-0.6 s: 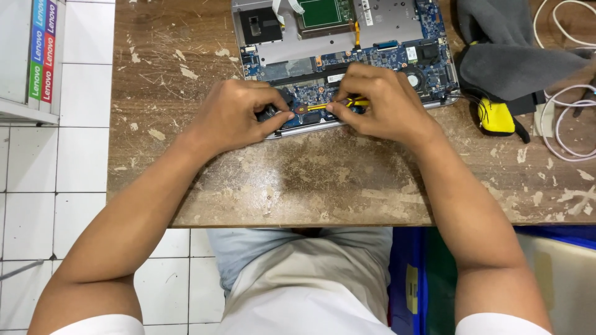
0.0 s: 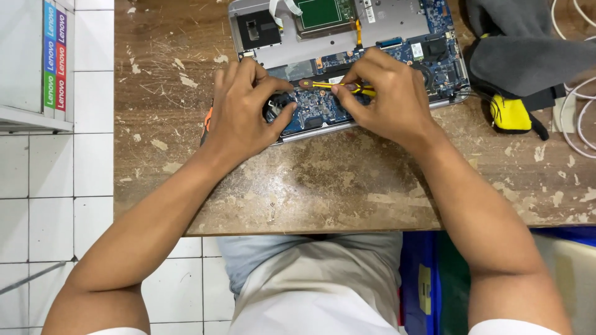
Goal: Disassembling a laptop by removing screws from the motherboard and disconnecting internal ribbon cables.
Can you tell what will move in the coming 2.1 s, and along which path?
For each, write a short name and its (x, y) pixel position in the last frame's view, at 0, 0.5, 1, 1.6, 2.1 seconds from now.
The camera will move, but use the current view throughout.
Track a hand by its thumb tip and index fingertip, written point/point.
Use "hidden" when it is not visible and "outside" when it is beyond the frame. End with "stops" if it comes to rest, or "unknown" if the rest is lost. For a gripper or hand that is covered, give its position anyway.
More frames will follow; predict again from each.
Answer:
left hand: (295, 103)/(288, 87) (295, 104)/(291, 97) (297, 103)/(291, 98) (278, 105)/(285, 76) (297, 106)/(292, 97)

